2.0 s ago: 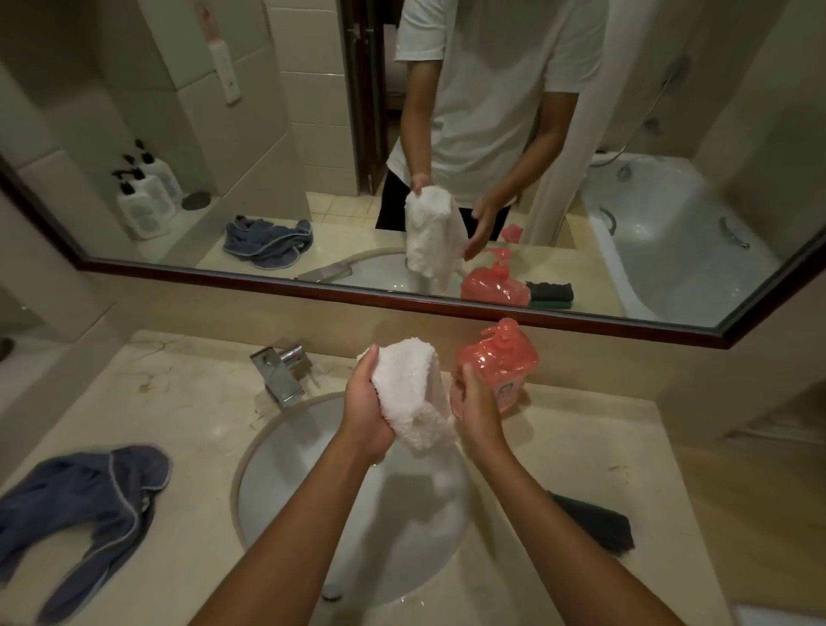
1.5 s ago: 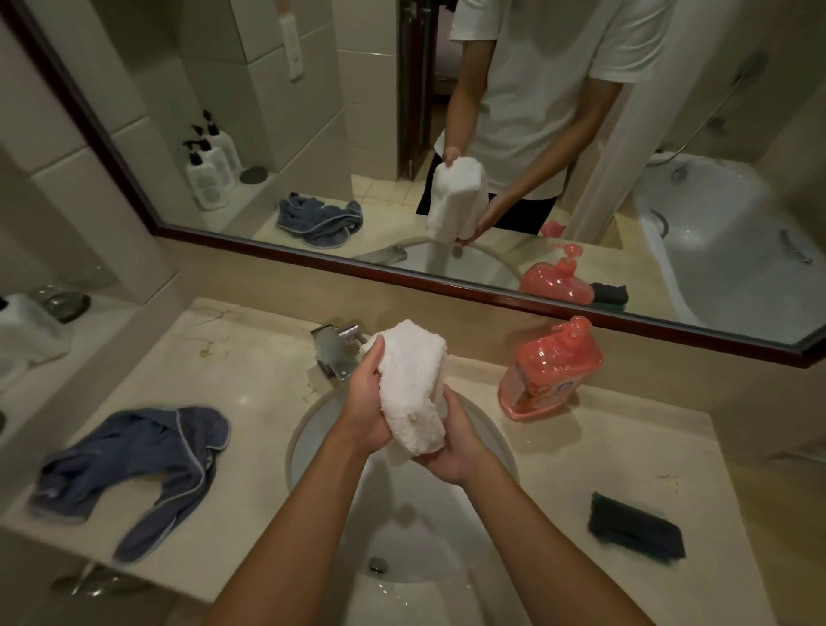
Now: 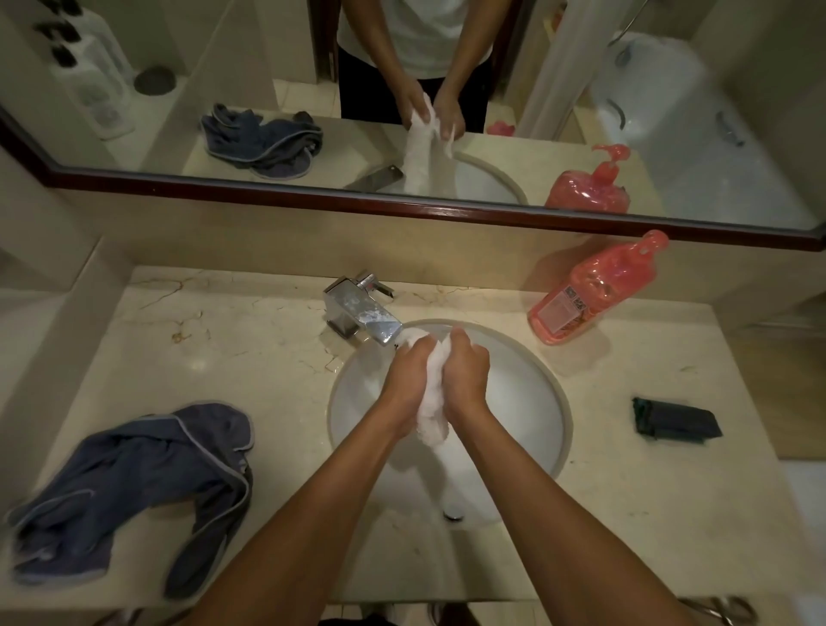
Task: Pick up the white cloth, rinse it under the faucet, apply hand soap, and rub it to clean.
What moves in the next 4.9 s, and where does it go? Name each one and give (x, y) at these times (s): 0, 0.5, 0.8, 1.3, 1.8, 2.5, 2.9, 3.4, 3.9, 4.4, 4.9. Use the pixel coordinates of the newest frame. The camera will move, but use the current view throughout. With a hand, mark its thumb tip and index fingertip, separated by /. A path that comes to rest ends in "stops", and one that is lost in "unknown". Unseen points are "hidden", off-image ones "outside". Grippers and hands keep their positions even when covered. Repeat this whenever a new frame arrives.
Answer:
white cloth: (432, 385) (449, 377) (460, 371) (481, 367) (489, 372) (496, 375) (496, 377) (482, 379) (480, 378) (469, 373) (465, 352)
left hand: (428, 339)/(444, 353) (435, 316)/(443, 338) (436, 316)/(437, 337) (463, 309)/(476, 333) (478, 311)/(492, 332) (486, 322)/(502, 338) (480, 324)/(498, 338) (472, 335)/(488, 342) (473, 342)/(486, 347) (471, 324)/(464, 334) (480, 282)/(488, 303)
right hand: (454, 334)/(440, 354) (476, 324)/(472, 349) (490, 319)/(486, 345) (493, 320)/(490, 348) (501, 322)/(491, 348) (504, 322)/(488, 345) (505, 327)/(499, 353) (497, 332)/(486, 360) (497, 321)/(483, 352) (503, 350)/(482, 370) (514, 314)/(509, 308)

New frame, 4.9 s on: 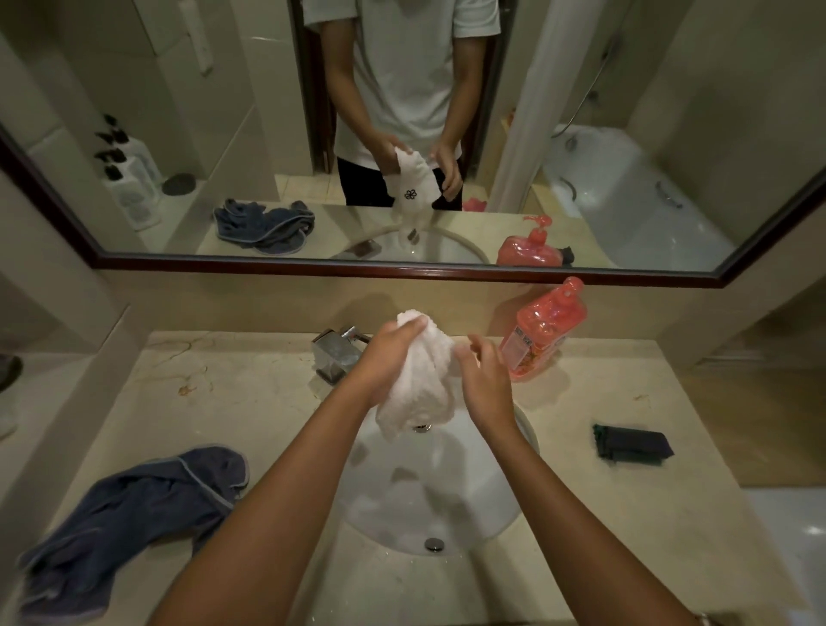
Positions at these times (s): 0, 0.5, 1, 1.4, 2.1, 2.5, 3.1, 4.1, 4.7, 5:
white cloth: (418, 374) (410, 377) (441, 336) (441, 359) (451, 360) (453, 359) (447, 364) (456, 377) (444, 392) (455, 382)
left hand: (426, 319)/(434, 334) (404, 301)/(394, 337) (437, 345)/(434, 343) (411, 308)/(438, 331) (430, 320)/(448, 344) (428, 320)/(448, 342) (428, 321)/(448, 343) (438, 333)/(457, 343) (424, 355)/(438, 373) (426, 388)/(440, 392)
right hand: (455, 343)/(457, 342) (442, 326)/(425, 336) (473, 281)/(457, 289) (456, 321)/(451, 339) (467, 315)/(466, 339) (465, 321)/(465, 343) (462, 320)/(463, 344) (455, 333)/(444, 340) (452, 361)/(436, 368) (472, 350)/(466, 344)

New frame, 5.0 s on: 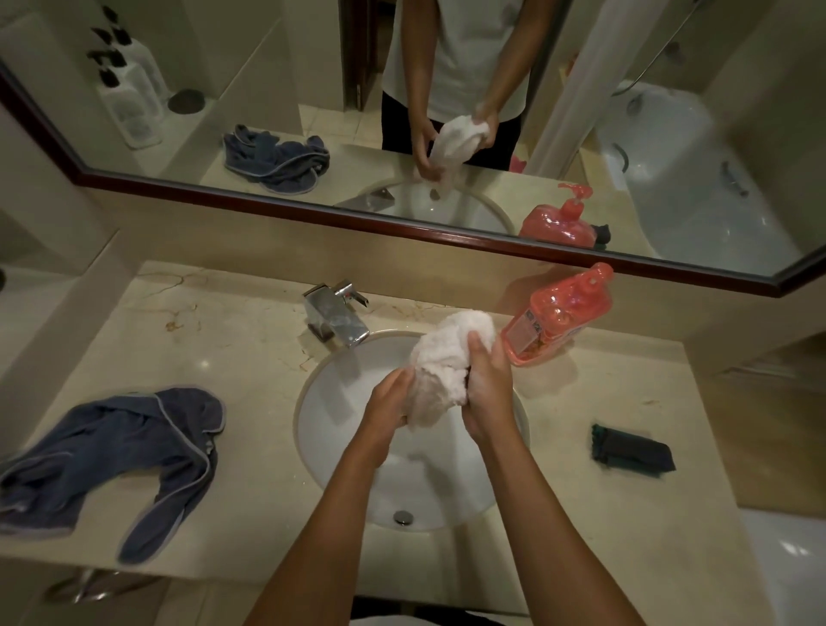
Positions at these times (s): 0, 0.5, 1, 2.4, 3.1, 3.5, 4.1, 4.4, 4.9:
white cloth: (445, 364) (414, 403) (426, 403) (433, 402) (421, 388) (437, 354) (427, 382) (429, 378) (429, 367)
left hand: (412, 365)/(427, 372) (394, 353)/(408, 354) (400, 359)/(409, 360) (413, 358)/(427, 381) (407, 332)/(419, 348) (397, 332)/(413, 337) (406, 330)/(426, 358) (407, 336)/(414, 366) (397, 332)/(395, 340)
right hand: (469, 332)/(463, 324) (431, 356)/(423, 383) (442, 355)/(443, 383) (450, 346)/(435, 366) (429, 355)/(429, 357) (456, 336)/(468, 319) (435, 339)/(436, 359) (434, 335)/(430, 352) (460, 342)/(454, 344)

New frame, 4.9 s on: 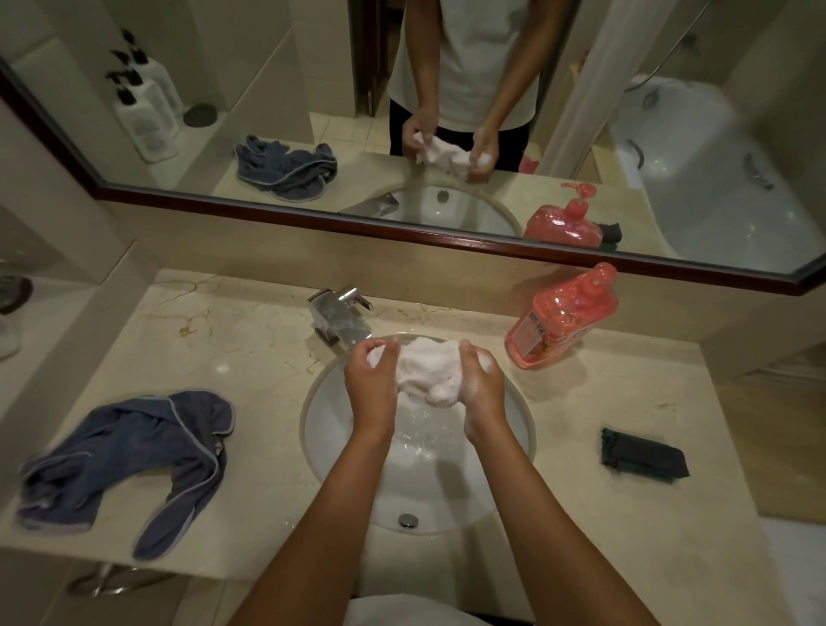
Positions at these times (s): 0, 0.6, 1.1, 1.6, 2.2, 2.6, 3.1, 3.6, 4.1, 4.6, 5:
white cloth: (429, 370) (419, 381) (416, 406) (419, 383) (419, 379) (418, 381) (420, 399) (408, 389) (407, 388) (420, 394) (414, 395)
left hand: (396, 335)/(394, 343) (397, 334)/(421, 361) (401, 346)/(406, 376) (412, 334)/(407, 335) (397, 334)/(412, 348) (397, 325)/(404, 343) (342, 333)/(360, 353) (385, 330)/(416, 356) (376, 335)/(398, 365) (390, 339)/(403, 371) (402, 341)/(413, 373)
right hand: (460, 345)/(453, 347) (437, 348)/(427, 377) (419, 363)/(415, 379) (431, 358)/(404, 361) (419, 355)/(431, 336) (434, 356)/(427, 358) (480, 349)/(475, 365) (428, 343)/(420, 375) (434, 342)/(429, 375) (445, 335)/(442, 369) (438, 327)/(433, 366)

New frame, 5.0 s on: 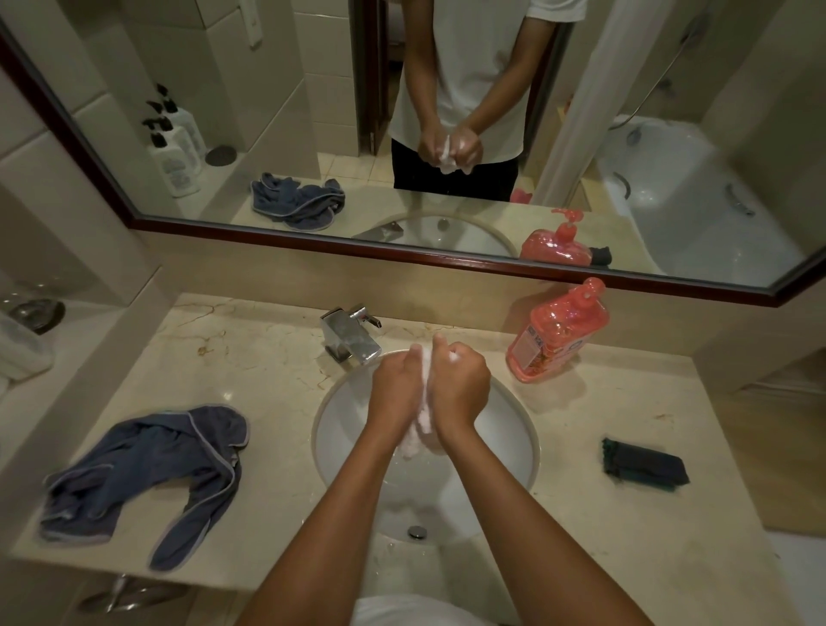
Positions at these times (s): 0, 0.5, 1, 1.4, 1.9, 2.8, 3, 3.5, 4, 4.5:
white cloth: (423, 398) (420, 397) (420, 396) (436, 396) (431, 413) (428, 375) (433, 382) (431, 386) stops
left hand: (411, 349)/(421, 377) (409, 349)/(417, 378) (407, 352)/(420, 381) (407, 342)/(427, 363) (402, 334)/(421, 357) (401, 331)/(408, 341) (411, 335)/(419, 347) (409, 328)/(435, 354) (403, 343)/(423, 368) (413, 347)/(431, 373)
right hand: (444, 335)/(441, 369) (434, 334)/(431, 370) (441, 339)/(438, 376) (444, 340)/(426, 349) (427, 371)/(436, 366) (439, 353)/(441, 348) (451, 348)/(449, 352) (450, 345)/(432, 369) (458, 343)/(446, 377) (461, 345)/(438, 373)

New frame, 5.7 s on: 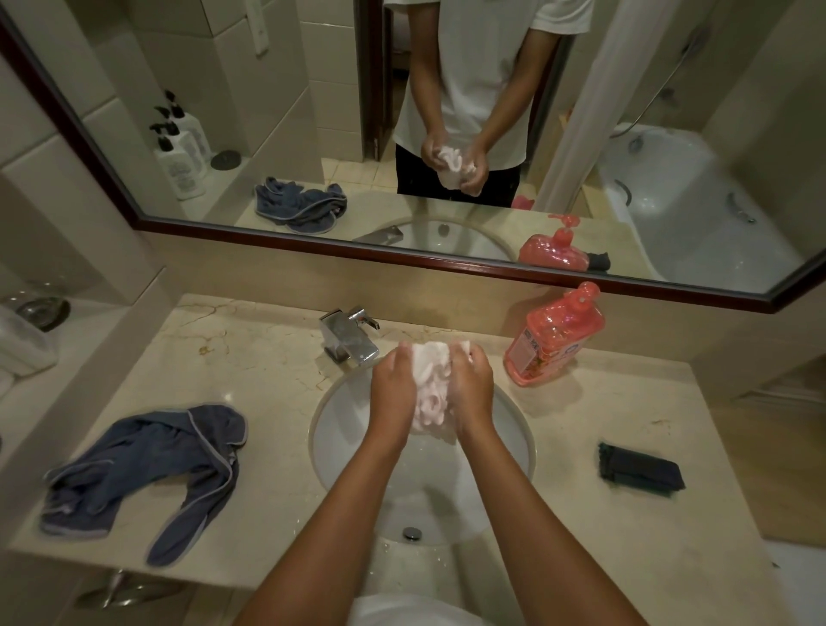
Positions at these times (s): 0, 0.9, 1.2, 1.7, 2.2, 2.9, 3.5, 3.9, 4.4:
white cloth: (432, 387) (437, 388) (430, 388) (430, 405) (429, 396) (438, 397) (422, 395) (417, 402) (428, 380)
left hand: (405, 341)/(427, 362) (417, 357)/(429, 376) (416, 365)/(419, 367) (401, 357)/(402, 372) (410, 354)/(428, 378) (426, 358)/(436, 386) (406, 338)/(411, 338) (412, 338)/(422, 348) (396, 360)/(429, 369)
right hand: (454, 347)/(442, 354) (452, 346)/(446, 351) (444, 363)/(434, 362) (447, 375)/(441, 373) (445, 354)/(437, 369) (459, 350)/(446, 372) (451, 366)/(459, 357) (435, 364)/(417, 367) (460, 324)/(437, 324)

